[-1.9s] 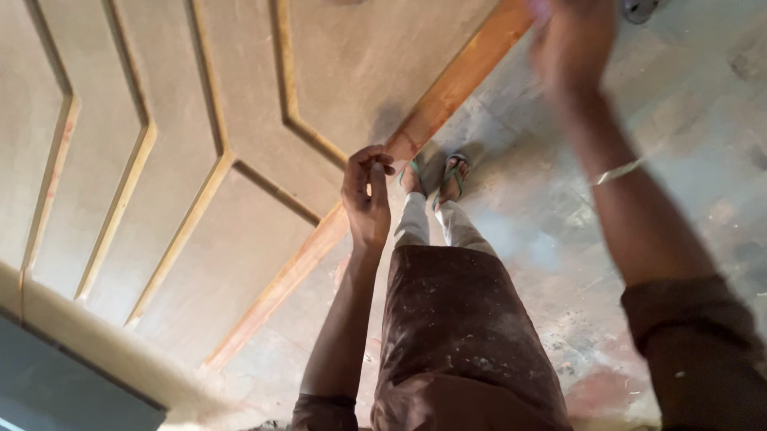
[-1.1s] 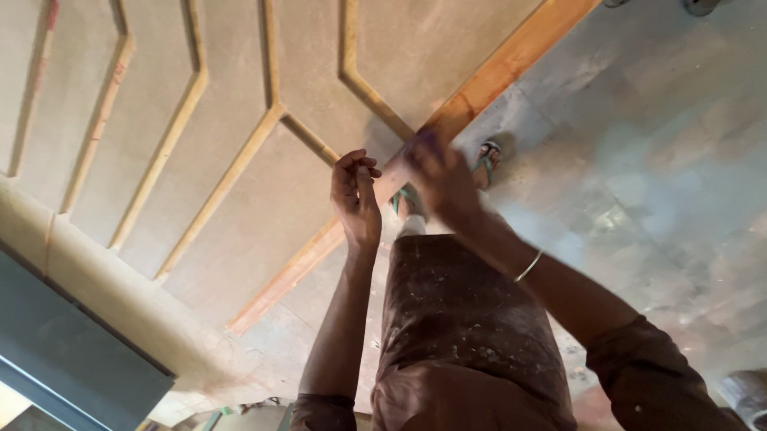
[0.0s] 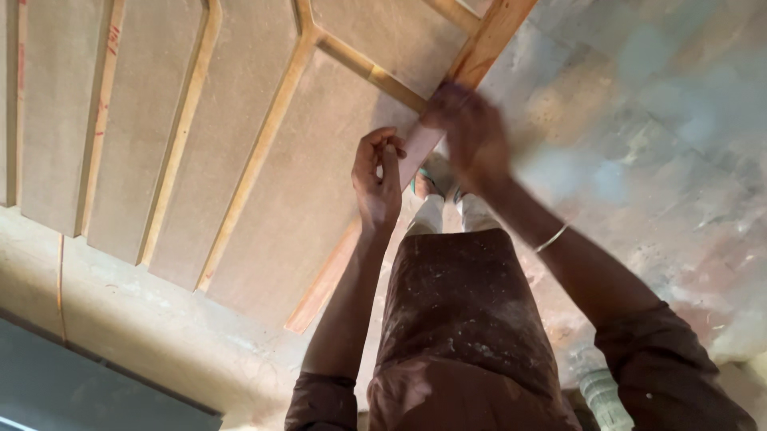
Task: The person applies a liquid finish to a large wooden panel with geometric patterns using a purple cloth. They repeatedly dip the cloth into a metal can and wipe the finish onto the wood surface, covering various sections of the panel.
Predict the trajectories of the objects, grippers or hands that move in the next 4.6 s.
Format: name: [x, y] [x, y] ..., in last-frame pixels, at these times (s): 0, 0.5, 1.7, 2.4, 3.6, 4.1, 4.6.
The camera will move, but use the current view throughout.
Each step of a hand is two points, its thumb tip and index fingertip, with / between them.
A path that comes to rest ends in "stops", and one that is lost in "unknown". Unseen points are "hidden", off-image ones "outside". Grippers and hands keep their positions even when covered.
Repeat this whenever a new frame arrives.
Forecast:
purple cloth: [446, 101] [380, 216] [373, 226] [308, 305] [371, 224] [406, 171] [422, 145]
left hand: [389, 146]/[393, 131] [352, 167]/[357, 152] [301, 343]/[300, 333] [278, 360]/[279, 348] [296, 346]/[304, 334] [353, 290]/[361, 278] [338, 281]/[339, 274]
right hand: [443, 122]/[431, 112] [373, 226]/[370, 213] [382, 231]/[371, 229] [303, 313]/[303, 314] [390, 235]/[365, 230] [419, 187]/[392, 183] [440, 155]/[410, 148]

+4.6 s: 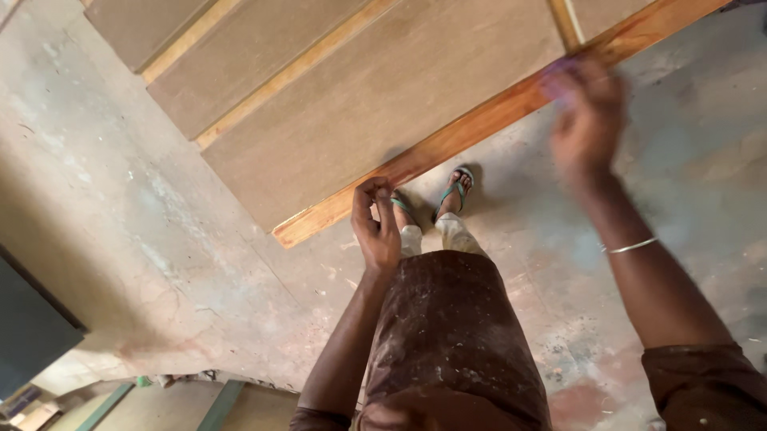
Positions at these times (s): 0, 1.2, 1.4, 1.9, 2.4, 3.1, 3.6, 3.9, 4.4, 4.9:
purple cloth: [561, 79] [617, 31] outside outside outside outside outside outside outside outside
left hand: [382, 190]/[385, 184] [406, 158]/[411, 145] [522, 105]/[530, 97] [648, 42]/[652, 34] [667, 12]/[673, 4] outside outside outside outside outside
right hand: [568, 101]/[548, 75] [606, 73]/[601, 37] [665, 36]/outside outside outside outside outside outside outside outside

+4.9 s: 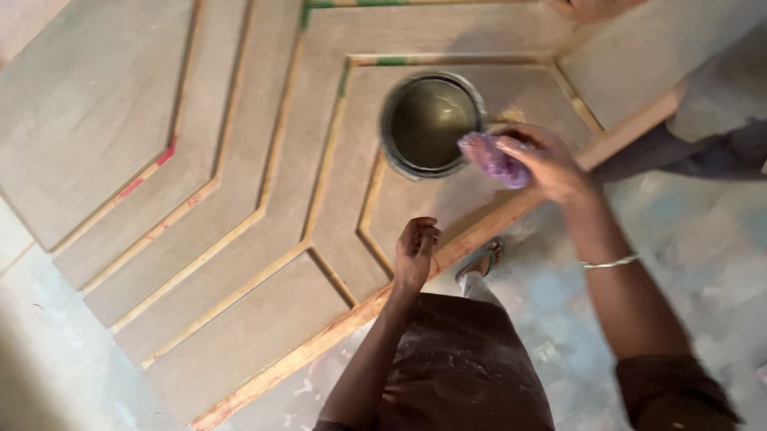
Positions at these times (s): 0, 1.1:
purple cloth: [494, 159] [569, 175]
left hand: [429, 229]/[433, 222] [554, 124]/[573, 110]
right hand: [499, 143]/[489, 137] [579, 181]/[573, 168]

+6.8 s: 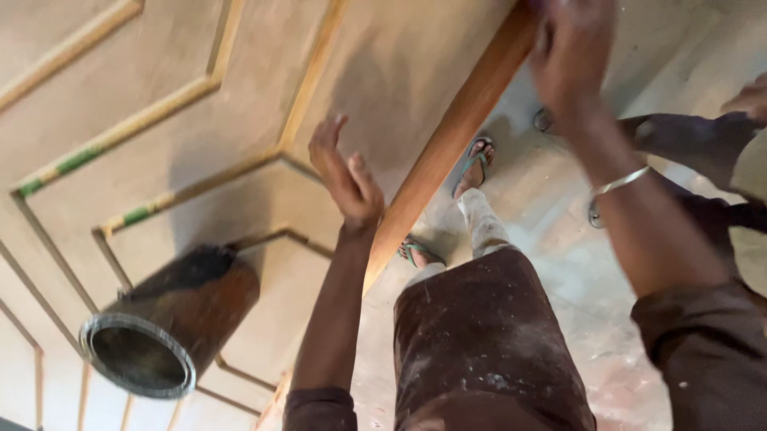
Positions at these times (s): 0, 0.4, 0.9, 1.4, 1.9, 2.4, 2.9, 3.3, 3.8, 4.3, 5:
purple cloth: hidden [377, 245] [365, 276] [297, 342] [172, 331] [177, 340] [186, 378] [203, 323] [246, 274] [308, 104] [292, 126]
left hand: [357, 153]/[340, 120] [301, 333]/[289, 312] [305, 367]/[299, 353] [278, 356]/[277, 341] [221, 360]/[224, 345] [222, 344]/[228, 333] [268, 337]/[274, 328] [284, 337]/[285, 326] [291, 304]/[286, 298] [231, 154]/[200, 141] [227, 146]/[200, 131]

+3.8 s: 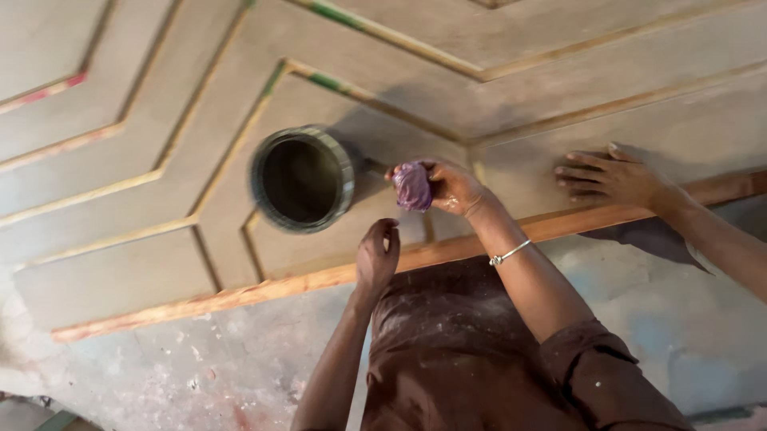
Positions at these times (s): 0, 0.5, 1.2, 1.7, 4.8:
purple cloth: [412, 186] [524, 132] [506, 133] [492, 134] outside
left hand: [394, 226]/[393, 220] [454, 111]/[453, 89] [457, 105]/[455, 83] [456, 105]/[449, 85] unknown
right hand: [435, 172]/[404, 164] [533, 140]/[528, 131] [519, 138]/[512, 125] [511, 142]/[505, 135] outside

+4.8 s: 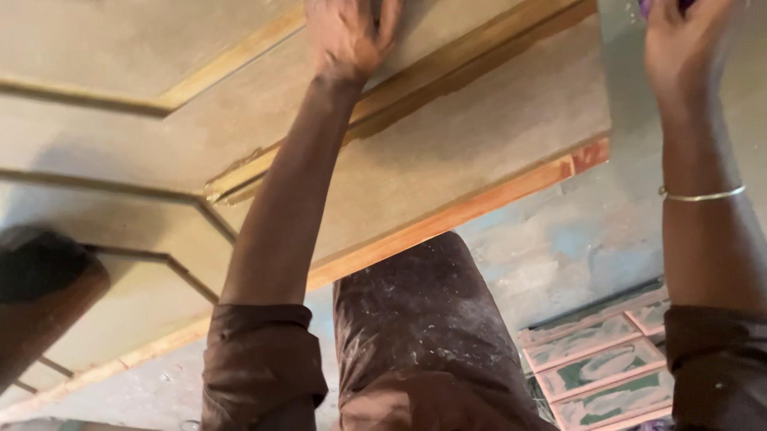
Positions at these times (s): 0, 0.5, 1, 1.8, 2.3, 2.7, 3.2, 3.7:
purple cloth: [653, 7] [323, 117] [331, 131] [227, 220] [225, 214] [223, 210] [225, 218] [210, 213]
right hand: [643, 4]/[641, 4] [348, 157]/[307, 130] [345, 161]/[311, 139] [257, 236]/[233, 233] [247, 246]/[249, 237] [232, 219]/[235, 212] [223, 224]/[228, 211] [219, 220]/[217, 213]

